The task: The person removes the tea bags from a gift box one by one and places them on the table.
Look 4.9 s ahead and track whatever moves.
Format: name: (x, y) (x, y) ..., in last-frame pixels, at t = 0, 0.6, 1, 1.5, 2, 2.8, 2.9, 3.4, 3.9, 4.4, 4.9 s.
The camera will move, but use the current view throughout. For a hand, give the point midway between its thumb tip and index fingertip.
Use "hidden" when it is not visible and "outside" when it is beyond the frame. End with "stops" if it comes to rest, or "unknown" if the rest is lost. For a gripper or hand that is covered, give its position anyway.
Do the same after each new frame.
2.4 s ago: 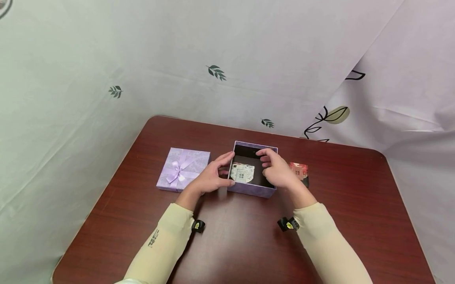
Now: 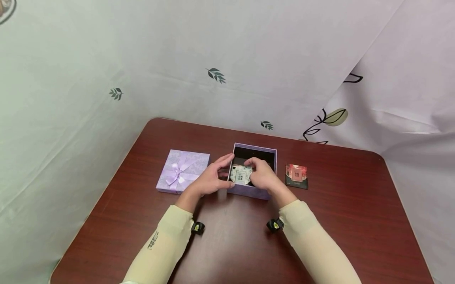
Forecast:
white and black tea bag packet: (241, 177) (241, 177) (240, 177) (239, 177) (239, 177) (240, 176) (240, 175) (243, 172) (247, 168) (251, 165) (256, 164)
right hand: (246, 171) (244, 173) (244, 174) (242, 175) (241, 175) (243, 174) (244, 173) (246, 169) (251, 166) (256, 163) (261, 163)

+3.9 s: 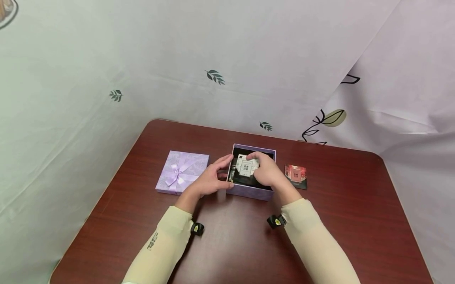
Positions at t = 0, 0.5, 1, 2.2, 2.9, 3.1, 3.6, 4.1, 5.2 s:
white and black tea bag packet: (246, 169) (250, 166) (255, 165) (271, 166) (282, 167) (284, 168) (289, 168) (295, 170) (309, 176)
right hand: (250, 167) (255, 164) (260, 163) (277, 164) (288, 164) (290, 165) (294, 165) (302, 167) (316, 174)

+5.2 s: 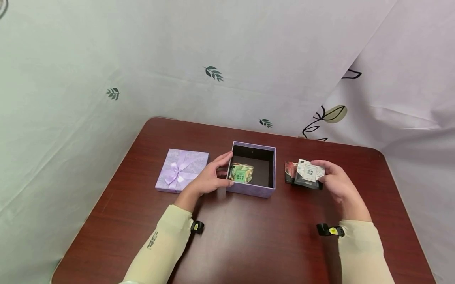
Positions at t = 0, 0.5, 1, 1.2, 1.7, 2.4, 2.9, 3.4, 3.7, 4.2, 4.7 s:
white and black tea bag packet: (309, 174) (315, 176) (320, 178) (323, 179) stops
right hand: (316, 172) (321, 173) (327, 175) (329, 176) (331, 177) (333, 177) (332, 176) (332, 173) (334, 174) (334, 171) (329, 163)

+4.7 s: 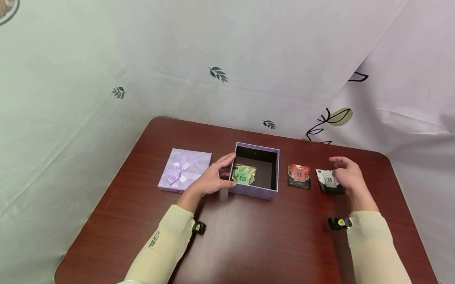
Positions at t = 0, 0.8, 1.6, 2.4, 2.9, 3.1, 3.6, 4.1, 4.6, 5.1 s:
right hand: (333, 166) (317, 157) (303, 153) (281, 158) (270, 162) (267, 163) (259, 166) (253, 167) stops

